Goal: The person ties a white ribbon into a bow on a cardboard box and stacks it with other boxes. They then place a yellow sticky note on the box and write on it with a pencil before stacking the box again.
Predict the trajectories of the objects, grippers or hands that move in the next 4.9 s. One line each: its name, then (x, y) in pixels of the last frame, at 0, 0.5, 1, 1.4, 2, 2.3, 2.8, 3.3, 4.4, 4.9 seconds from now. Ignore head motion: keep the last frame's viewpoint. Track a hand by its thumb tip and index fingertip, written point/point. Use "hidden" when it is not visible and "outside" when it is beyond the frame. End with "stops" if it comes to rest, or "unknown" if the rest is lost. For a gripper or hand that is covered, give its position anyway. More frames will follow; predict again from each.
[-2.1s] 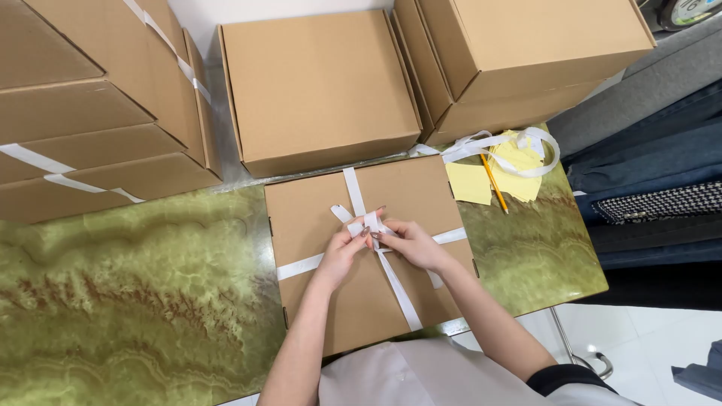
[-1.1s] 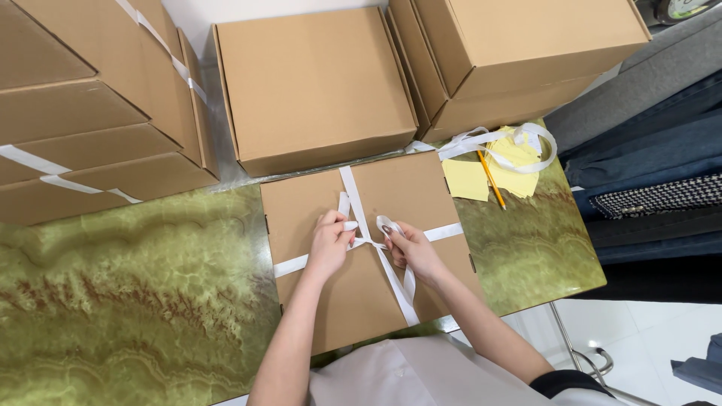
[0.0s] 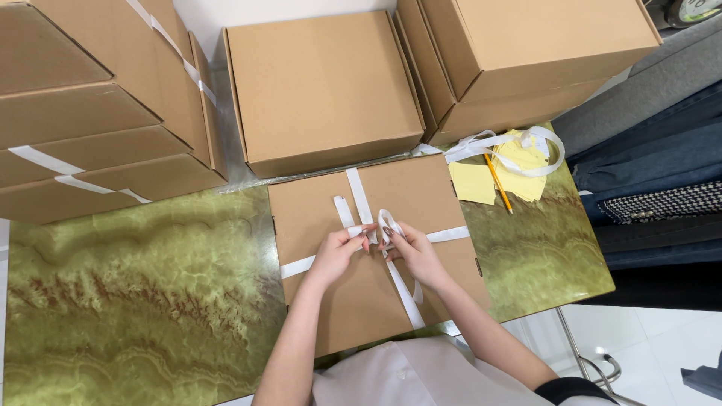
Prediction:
left hand: (364, 236)/(370, 251) (375, 225)/(387, 225) (369, 233)/(371, 232) (361, 237)/(363, 238) (370, 247)/(361, 247) (371, 250)/(360, 246) (365, 237)/(369, 225) (373, 245)/(375, 243) (375, 242)/(367, 253) (362, 229)/(364, 248)
right hand: (388, 230)/(381, 239) (374, 237)/(367, 246) (373, 237)/(378, 251) (373, 242)/(373, 220) (378, 222)/(377, 227) (376, 223)/(375, 226) (378, 230)/(374, 231) (376, 230)/(372, 232) (385, 253)/(389, 250) (385, 248)/(387, 253)

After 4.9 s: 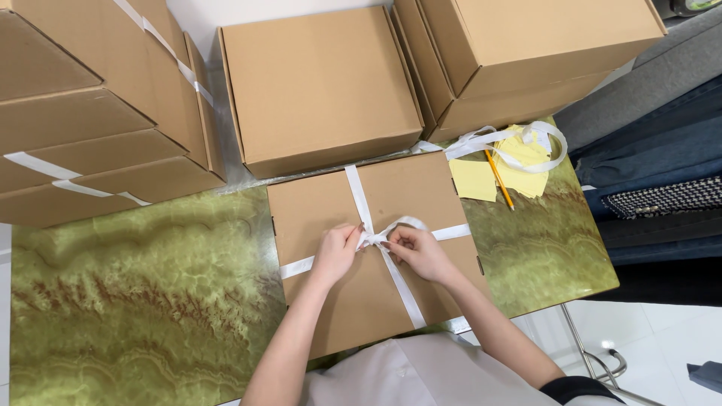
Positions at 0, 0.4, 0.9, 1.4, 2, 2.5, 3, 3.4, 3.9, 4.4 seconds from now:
left hand: (362, 228)/(364, 247) (349, 237)/(352, 243) (342, 238)/(342, 247) (350, 239)/(343, 232) (342, 219)/(343, 228) (344, 223)/(329, 209) (376, 230)/(366, 230) (372, 222)/(368, 223) (367, 207)/(363, 203) (286, 244)/(269, 240)
right hand: (386, 247)/(388, 251) (407, 246)/(408, 252) (417, 251)/(419, 255) (421, 241)/(420, 237) (391, 242)/(399, 237) (390, 243)/(395, 238) (393, 241)/(394, 238) (393, 240)/(399, 232) (384, 239)/(391, 237) (434, 213)/(437, 206)

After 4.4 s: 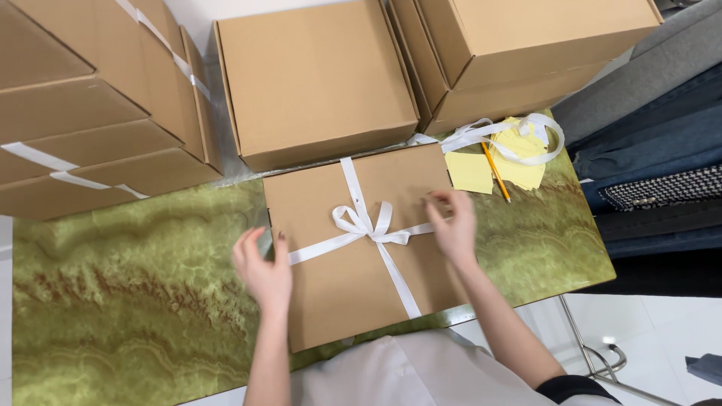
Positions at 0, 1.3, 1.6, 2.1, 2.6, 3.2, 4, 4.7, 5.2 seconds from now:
cardboard box tied with ribbon: (370, 240) (386, 283) (396, 308) (402, 373) outside outside outside hidden hidden
white ribbon bow: (371, 233) (376, 263) (384, 283) (394, 338) (449, 382) outside hidden hidden hidden
left hand: (280, 234)/(263, 230) (314, 371)/(289, 344) (302, 405)/(289, 356) outside outside outside unknown
right hand: (428, 204)/(431, 196) (479, 287)/(476, 260) (502, 325)/(486, 293) (528, 393)/(508, 345) outside/(582, 353) outside/(700, 390) outside outside unknown

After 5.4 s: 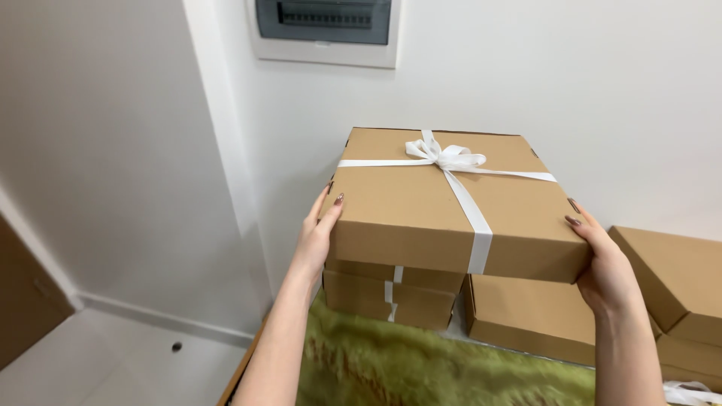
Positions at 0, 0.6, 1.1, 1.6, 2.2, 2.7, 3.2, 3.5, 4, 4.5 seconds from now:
cardboard box tied with ribbon: (449, 196) (420, 154) (402, 149) (399, 149) (395, 146) (396, 146) (398, 151) stops
white ribbon bow: (441, 161) (414, 129) (399, 127) (397, 128) (394, 126) (395, 125) (398, 130) stops
left hand: (341, 198)/(332, 184) (343, 149)/(337, 148) (345, 144)/(339, 147) (350, 165)/(337, 149) (332, 151)/(327, 147) (333, 152)/(327, 150) (367, 157)/(363, 152) (365, 158)/(363, 153) (362, 156)/(360, 153) (343, 146)/(333, 152)
right hand: (575, 221)/(568, 199) (504, 169)/(509, 158) (466, 157)/(478, 152) (461, 153)/(471, 151) (455, 155)/(467, 149) (455, 157)/(469, 149) (459, 171)/(461, 164) (464, 170)/(460, 167) (462, 172)/(463, 166) (472, 162)/(483, 165)

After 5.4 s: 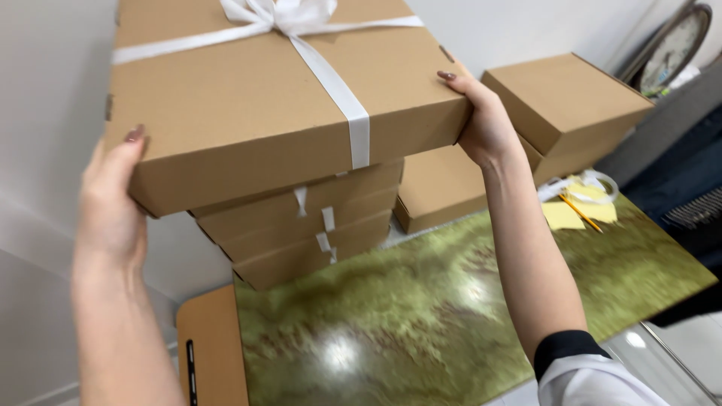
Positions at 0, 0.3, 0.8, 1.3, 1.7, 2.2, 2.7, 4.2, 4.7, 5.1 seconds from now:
cardboard box tied with ribbon: (282, 73) (344, 123) (457, 271) (473, 370) (473, 404) outside (542, 330) (515, 266) stops
white ribbon bow: (280, 23) (372, 93) (470, 230) (475, 355) (474, 390) (489, 383) (538, 312) (515, 258) stops
left hand: (139, 138)/(145, 116) (200, 212)/(197, 172) outside outside outside outside outside/(472, 382) (537, 258)/(511, 239) stops
right hand: (449, 78)/(440, 76) (527, 131)/(507, 100) (666, 289)/(622, 215) (664, 405)/(627, 328) outside/(606, 378) outside/(590, 370) (637, 338)/(620, 306) (582, 268)/(584, 248) (575, 239)/(569, 216) (566, 235)/(557, 221)

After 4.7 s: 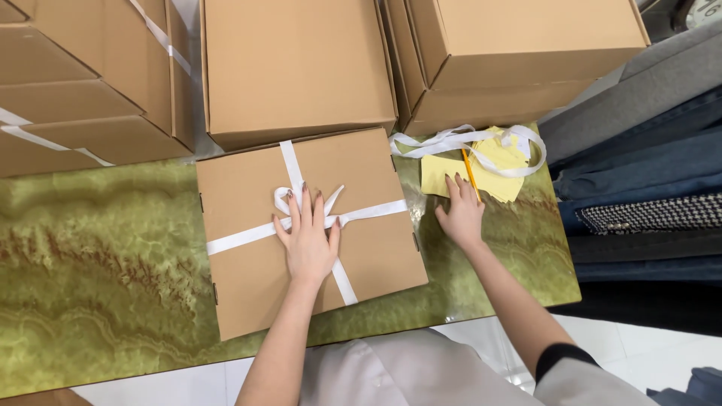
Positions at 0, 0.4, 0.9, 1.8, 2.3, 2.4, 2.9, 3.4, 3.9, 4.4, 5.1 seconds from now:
yellow sticky note: (443, 176) (443, 176) (442, 175) (443, 173) (458, 169) (460, 172) (403, 237) (367, 247) (369, 245) (376, 244) (368, 258)
left hand: (337, 220)/(320, 195) (336, 221)/(321, 195) (336, 221)/(321, 195) (335, 221)/(320, 195) (334, 222)/(319, 195) (333, 222)/(317, 194) (372, 240)/(363, 219) (358, 246)/(355, 255) (351, 247)/(350, 255) (350, 245)/(353, 240) (354, 272)/(358, 264)
right hand: (441, 209)/(447, 179) (442, 199)/(442, 179) (445, 197)/(442, 181) (450, 185)/(448, 183) (477, 159)/(471, 164) (478, 160)/(473, 167) (406, 212)/(399, 221) (380, 232)/(372, 230) (386, 237)/(386, 237) (388, 237)/(388, 236) (397, 260)/(389, 263)

